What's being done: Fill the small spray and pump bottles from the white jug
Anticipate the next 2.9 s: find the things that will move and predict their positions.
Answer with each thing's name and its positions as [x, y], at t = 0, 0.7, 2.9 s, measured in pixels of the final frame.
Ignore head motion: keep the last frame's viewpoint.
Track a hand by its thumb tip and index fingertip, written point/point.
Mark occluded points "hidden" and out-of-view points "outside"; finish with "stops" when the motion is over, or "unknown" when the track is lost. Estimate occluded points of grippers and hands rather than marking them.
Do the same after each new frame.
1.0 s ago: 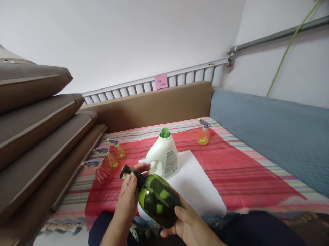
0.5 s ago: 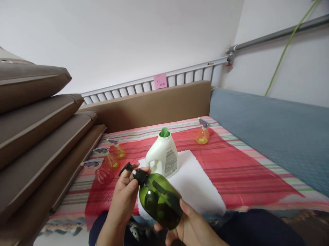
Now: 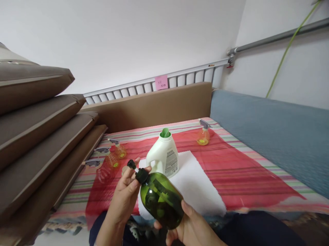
dark green pump bottle: [160, 199] [161, 203] [158, 206]
left hand: [138, 179]/[140, 164] [140, 181]/[142, 168] [138, 195]/[139, 182]
right hand: [180, 198]/[160, 195] [175, 185]/[154, 204] unknown

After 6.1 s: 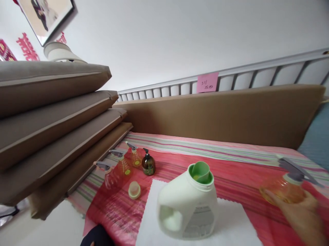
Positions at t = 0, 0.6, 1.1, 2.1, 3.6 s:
gray and pale green trigger spray head with tube: hidden hidden hidden outside [78, 211]

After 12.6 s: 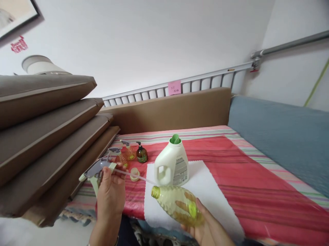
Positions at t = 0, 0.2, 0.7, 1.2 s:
ribbed yellow spray bottle: [178, 204] [179, 203] [161, 197] [159, 206]
gray and pale green trigger spray head with tube: [97, 169] [91, 171] [120, 179] [119, 184]
left hand: [104, 166]/[112, 163] [99, 167]/[105, 161] [129, 179]/[134, 173] [130, 185]/[133, 177]
right hand: [194, 196]/[185, 192] [193, 196]/[185, 192] [178, 189]/[170, 185] [174, 191]/[160, 200]

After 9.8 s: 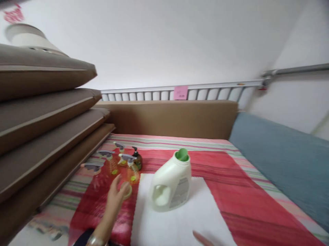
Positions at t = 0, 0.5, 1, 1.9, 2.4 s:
left hand: [130, 179]/[123, 173] [155, 199]/[136, 165] [148, 191]/[131, 161] [116, 202]/[90, 165] [120, 201]/[98, 165]

